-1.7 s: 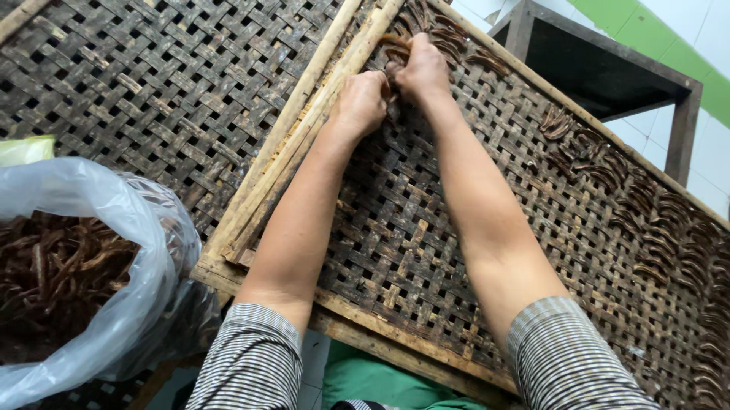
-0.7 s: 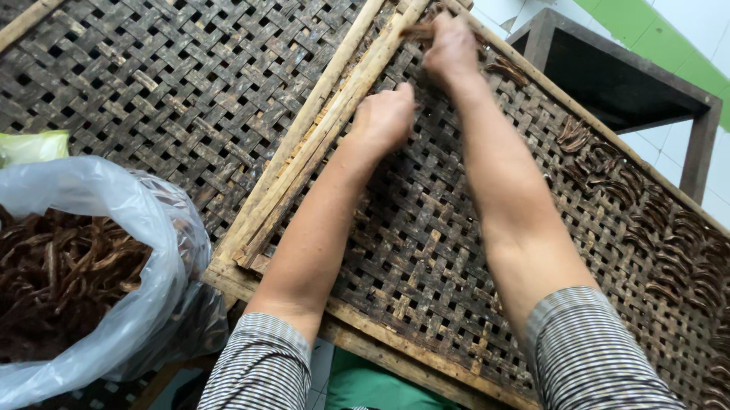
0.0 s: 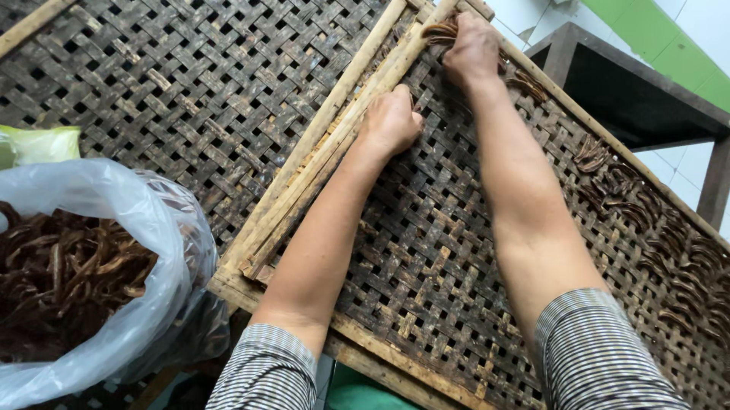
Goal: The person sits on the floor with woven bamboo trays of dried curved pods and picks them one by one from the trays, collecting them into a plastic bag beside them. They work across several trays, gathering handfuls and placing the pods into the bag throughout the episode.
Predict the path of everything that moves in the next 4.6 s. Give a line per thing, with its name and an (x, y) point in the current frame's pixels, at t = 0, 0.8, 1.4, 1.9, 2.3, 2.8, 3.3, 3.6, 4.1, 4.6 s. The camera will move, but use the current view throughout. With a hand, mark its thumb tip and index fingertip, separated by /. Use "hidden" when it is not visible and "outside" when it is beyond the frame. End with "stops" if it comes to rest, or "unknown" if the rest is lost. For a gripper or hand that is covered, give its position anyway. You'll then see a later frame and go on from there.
handful of dried curved brown pods: (445, 34) (447, 13) (432, 57) (525, 78) (531, 97) (583, 229) (583, 354) (584, 370) (611, 345) (471, 296)
small bunch of dried brown pods: (489, 65) (489, 65) (489, 65) (489, 65) (502, 69) (501, 97) (493, 118) (507, 119) (532, 208) (470, 292)
left hand: (411, 113)/(404, 104) (417, 112)/(406, 108) (412, 109)/(405, 107) (476, 59)/(486, 37) (515, 48)/(529, 25) (503, 99)/(517, 72) (487, 119)/(501, 94) (501, 115)/(522, 97) (540, 224)/(547, 209) (414, 265)/(469, 258)
right hand: (456, 36)/(456, 17) (445, 28)/outside (454, 68)/(451, 45) (528, 92)/(539, 64) (540, 113)/(553, 91) (579, 226)/(569, 214) (581, 346)/(569, 333) (580, 366)/(570, 351) (609, 338)/(599, 314) outside/(542, 365)

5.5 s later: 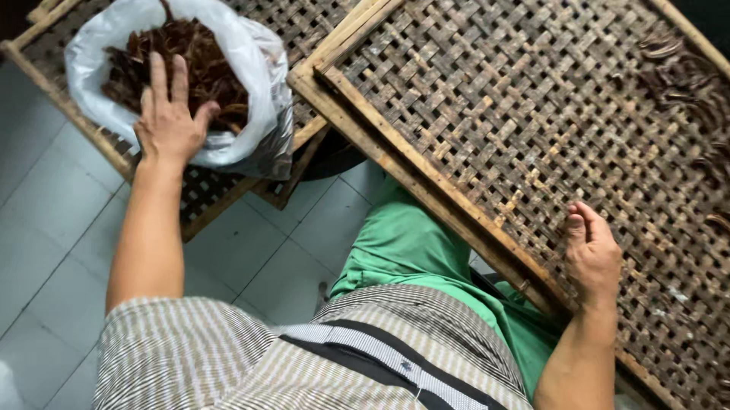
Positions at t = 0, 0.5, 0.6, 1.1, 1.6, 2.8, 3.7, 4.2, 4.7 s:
clear plastic bag of dried pods: (182, 82) (182, 82) (185, 87) (166, 79) (171, 67) outside stops
handful of dried curved brown pods: (662, 48) (662, 48) (662, 48) (662, 48) (662, 48) (662, 48) (657, 13) stops
small bunch of dried brown pods: hidden hidden hidden hidden hidden outside outside outside (726, 39)
left hand: (224, 113)/(187, 57) (161, 104)/(106, 97) (148, 107)/(99, 126) (67, 85)/outside (241, 52)/(226, 28) (655, 0)/outside (683, 15)/outside (675, 21)/(675, 0) (682, 15)/(676, 4)
right hand: (571, 215)/(579, 205) (588, 225)/(597, 217) (592, 228)/(601, 221) (599, 231)/(606, 225) (595, 224)/(605, 221) (724, 86)/outside outside outside (721, 40)/outside

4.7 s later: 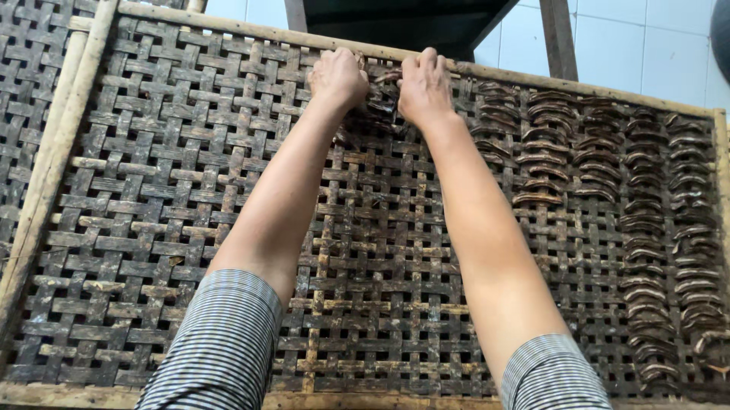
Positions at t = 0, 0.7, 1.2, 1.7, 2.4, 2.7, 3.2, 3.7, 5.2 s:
handful of dried curved brown pods: (348, 71) (334, 44) (336, 149) (342, 140) (327, 157) (323, 160) (321, 158) (316, 157) hidden
small bunch of dried brown pods: (405, 77) (388, 94) (373, 118) (369, 123) (362, 131) (413, 81) (433, 84) (424, 128) hidden
left hand: (360, 71)/(349, 62) (351, 48)/(347, 40) (339, 162)/(347, 146) (343, 159)/(347, 144) (329, 170)/(334, 152) (329, 170)/(334, 150) (325, 169)/(330, 148) (319, 165)/(313, 143) outside
right hand: (402, 79)/(408, 50) (395, 100)/(391, 63) (385, 116)/(376, 85) (360, 129)/(368, 93) (371, 128)/(367, 112) (392, 83)/(427, 63) (422, 95)/(428, 82) (416, 132)/(423, 123) (382, 330)/(388, 316)

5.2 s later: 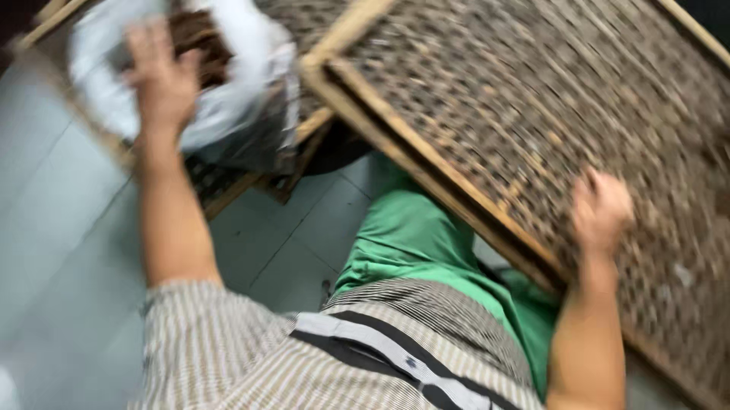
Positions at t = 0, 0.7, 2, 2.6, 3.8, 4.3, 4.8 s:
handful of dried curved brown pods: outside outside outside outside outside (718, 169) (647, 171)
small bunch of dried brown pods: (723, 129) (723, 129) (723, 129) outside outside (720, 135) (645, 167)
left hand: (198, 51)/(161, 13) (575, 177)/(602, 158) outside outside outside outside (695, 140)/(708, 148)
right hand: (579, 186)/(591, 180) (598, 168)/(602, 164) outside outside outside outside (727, 175)/(726, 176)

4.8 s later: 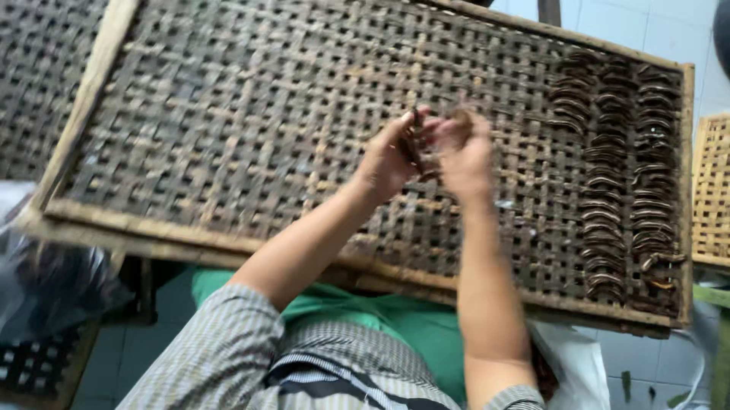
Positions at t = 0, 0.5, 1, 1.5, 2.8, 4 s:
handful of dried curved brown pods: (424, 139) (320, 191) (258, 189) (283, 227) hidden hidden
small bunch of dried brown pods: (411, 142) (315, 196) (251, 194) (275, 234) hidden hidden
left hand: (400, 119)/(422, 116) (267, 159)/(322, 154) (207, 167)/(257, 161) (269, 209)/(304, 195) unknown
right hand: (449, 130)/(462, 123) (373, 212)/(381, 190) (309, 246)/(310, 227) (286, 212)/(298, 197) (548, 281)/(565, 272) (608, 401)/(562, 384)

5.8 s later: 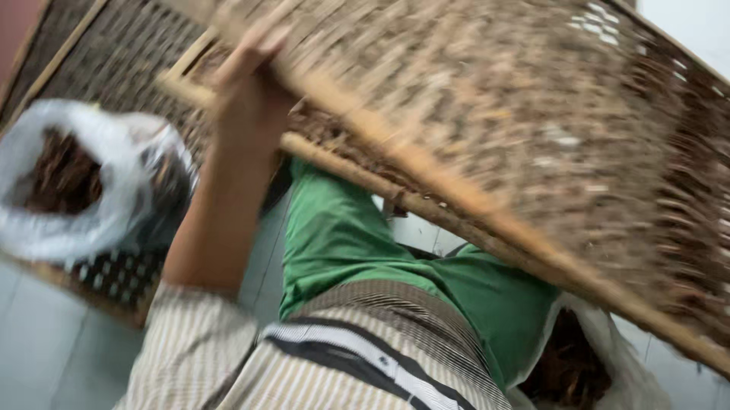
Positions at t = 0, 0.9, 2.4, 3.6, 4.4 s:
woven bamboo tray with rows of pods: (502, 91) (486, 116) (614, 163) stops
few dried curved pods: outside outside (694, 297) (708, 298) (693, 310)
left hand: (258, 52)/(274, 31) (383, 138)/(398, 112) (609, 290)/(628, 283) (617, 287)/(630, 276) (611, 295)/(621, 287)
right hand: (727, 333)/(705, 340) (679, 322)/(672, 311) (651, 348)/(652, 331) (651, 329)/(664, 313) (646, 380)/(655, 360)

